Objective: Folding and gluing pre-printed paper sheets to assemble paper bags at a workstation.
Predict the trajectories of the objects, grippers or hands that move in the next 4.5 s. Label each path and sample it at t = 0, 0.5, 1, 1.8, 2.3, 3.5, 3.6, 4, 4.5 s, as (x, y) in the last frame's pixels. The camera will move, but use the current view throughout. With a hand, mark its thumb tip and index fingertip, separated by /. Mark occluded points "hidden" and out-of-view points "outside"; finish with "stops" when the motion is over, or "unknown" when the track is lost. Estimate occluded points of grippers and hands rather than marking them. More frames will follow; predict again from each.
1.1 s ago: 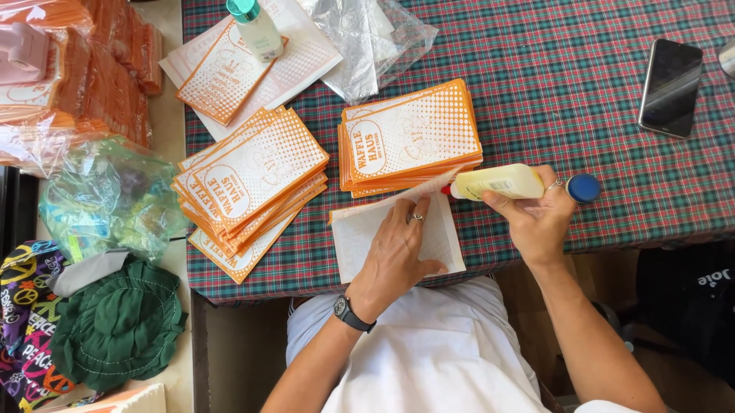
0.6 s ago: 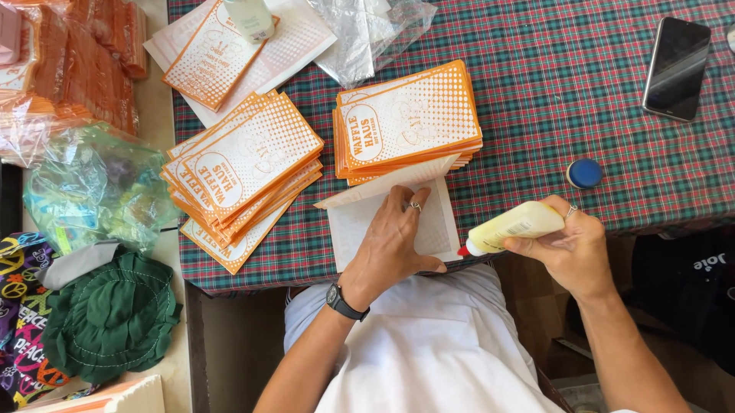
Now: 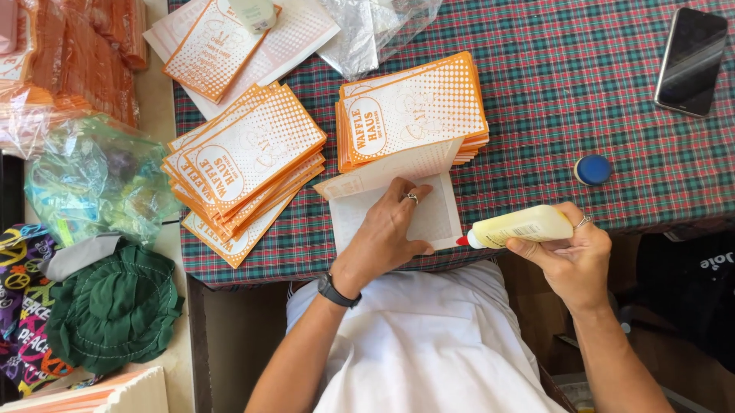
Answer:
yellow glue bottle with red tip: (519, 227) (415, 250) (530, 178) (529, 171) stops
orange and white Waffle Haus paper bag: (393, 209) (392, 187) (392, 191) (400, 216) stops
left hand: (431, 253)/(428, 187) (409, 213)/(426, 203) (422, 229)/(422, 221) (379, 266)/(370, 268) (364, 264)/(370, 256) (372, 265)/(367, 261) (392, 260)/(366, 265) (446, 209)/(440, 190) (380, 226)/(335, 189)
right hand: (509, 244)/(531, 223) (398, 263)/(414, 243) (528, 190)/(544, 148) (478, 232)/(477, 222) (457, 251)/(451, 244) (451, 248)/(440, 187) (456, 247)/(442, 185) stops

